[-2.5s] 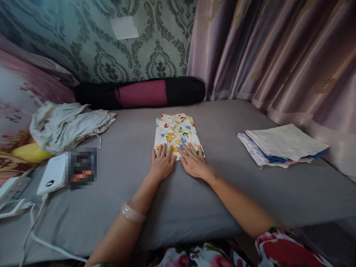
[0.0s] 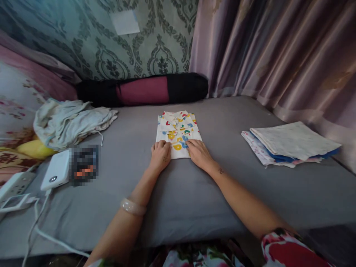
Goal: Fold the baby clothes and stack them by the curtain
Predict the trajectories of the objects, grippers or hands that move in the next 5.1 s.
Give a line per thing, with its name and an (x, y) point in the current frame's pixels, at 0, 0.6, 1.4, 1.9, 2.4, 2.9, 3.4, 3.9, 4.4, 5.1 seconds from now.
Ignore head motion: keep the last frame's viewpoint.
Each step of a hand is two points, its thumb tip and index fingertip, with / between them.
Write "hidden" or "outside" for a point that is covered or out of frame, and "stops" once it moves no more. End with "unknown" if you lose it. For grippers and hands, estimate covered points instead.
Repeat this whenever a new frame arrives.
white baby shirt with colorful print: (179, 134) (179, 134) (179, 134) (179, 134) (179, 134) (179, 134) (179, 134) (179, 134) (181, 147) (179, 133)
left hand: (170, 147)/(171, 144) (171, 149)/(172, 145) (175, 156)/(175, 147) (176, 155)/(173, 145) (178, 157)/(173, 146) (178, 160)/(180, 153) (175, 155)/(176, 153) (155, 153)/(163, 147) (153, 169)/(161, 165) (158, 129)/(160, 131)
right hand: (188, 148)/(184, 142) (189, 150)/(183, 145) (177, 163)/(175, 150) (183, 159)/(180, 147) (184, 159)/(181, 148) (183, 160)/(179, 150) (198, 151)/(187, 146) (207, 149)/(192, 144) (214, 164)/(199, 159) (199, 124)/(198, 126)

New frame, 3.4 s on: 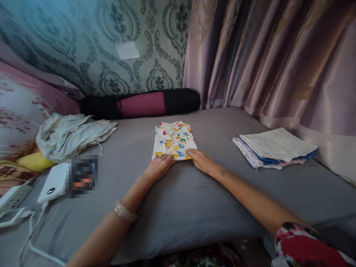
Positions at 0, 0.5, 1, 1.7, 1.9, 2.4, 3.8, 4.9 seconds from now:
white baby shirt with colorful print: (175, 141) (175, 141) (177, 155) (175, 143) stops
left hand: (172, 162)/(173, 161) (153, 162)/(161, 156) (151, 176)/(158, 173) (156, 139)/(157, 141) (156, 136)/(156, 137) (157, 137)/(155, 140) (157, 144)/(155, 144) (175, 143)/(173, 137)
right hand: (193, 158)/(183, 154) (201, 157)/(188, 152) (208, 169)/(195, 165) (194, 133)/(193, 136) (191, 130)/(191, 131) (190, 132)/(192, 133) (194, 140)/(194, 138) (176, 142)/(175, 135)

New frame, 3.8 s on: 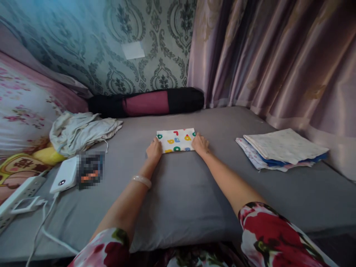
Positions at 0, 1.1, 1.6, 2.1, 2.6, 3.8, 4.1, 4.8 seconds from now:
left hand: (160, 142)/(158, 142) (178, 141)/(176, 135) (177, 138)/(176, 136) (177, 138)/(175, 133) (176, 136)/(175, 133) (174, 137)/(172, 133) (174, 138)/(172, 133) (170, 138)/(166, 133)
right hand: (197, 139)/(197, 137) (179, 140)/(178, 134) (179, 138)/(178, 134) (179, 137)/(178, 133) (179, 137)/(178, 132) (176, 137)/(176, 132) (176, 137)/(176, 132) (185, 135)/(187, 130)

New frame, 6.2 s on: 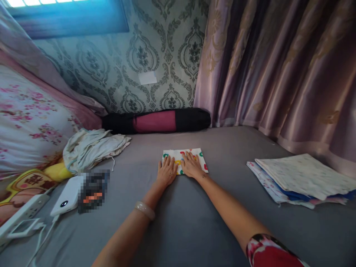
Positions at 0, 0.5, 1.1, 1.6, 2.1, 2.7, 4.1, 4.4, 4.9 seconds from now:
left hand: (177, 165)/(174, 158) (170, 163)/(171, 157) (164, 167)/(167, 158) (157, 164)/(159, 157) (150, 160)/(151, 158) (152, 159)/(153, 158) (178, 167)/(176, 160) (183, 161)/(180, 159) (186, 161)/(183, 157)
right hand: (181, 161)/(182, 153) (177, 158)/(178, 152) (173, 159)/(175, 153) (168, 158)/(170, 152) (160, 159)/(162, 153) (172, 154)/(173, 149) (189, 156)/(191, 151) (190, 158)/(191, 152) (189, 160)/(188, 154)

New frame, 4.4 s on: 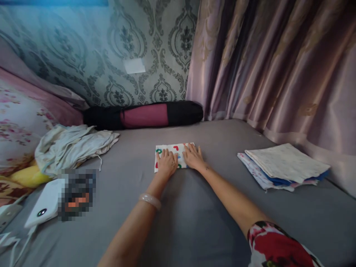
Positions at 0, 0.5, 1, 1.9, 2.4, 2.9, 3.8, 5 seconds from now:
white baby shirt with colorful print: (176, 156) (176, 156) (176, 158) (177, 154) (178, 144) (179, 163) stops
left hand: (176, 156)/(173, 154) (179, 156)/(177, 153) (163, 147)/(164, 147) (161, 143)/(163, 142) (159, 146)/(165, 142) (161, 172)/(169, 163) (176, 160)/(173, 154) (172, 158)/(168, 152)
right hand: (183, 154)/(184, 147) (183, 155)/(182, 149) (185, 146)/(184, 146) (192, 142)/(188, 141) (198, 145)/(191, 145) (197, 167)/(187, 167) (178, 160)/(176, 153) (186, 157)/(187, 149)

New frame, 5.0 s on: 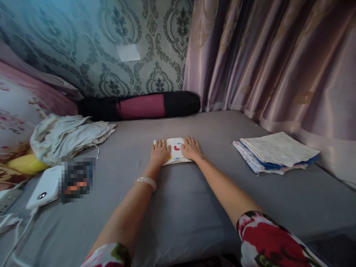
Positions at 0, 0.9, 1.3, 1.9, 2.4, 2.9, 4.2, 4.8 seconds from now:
left hand: (170, 146)/(165, 140) (157, 146)/(157, 143) (153, 149)/(156, 144) (148, 150)/(151, 143) (144, 148)/(147, 142) (145, 147)/(147, 141) (164, 152)/(164, 146) (156, 148)/(152, 151)
right hand: (183, 145)/(184, 138) (179, 144)/(180, 137) (168, 147)/(169, 140) (157, 149)/(159, 142) (153, 149)/(155, 142) (151, 149)/(151, 143) (180, 146)/(184, 139) (195, 142)/(198, 145)

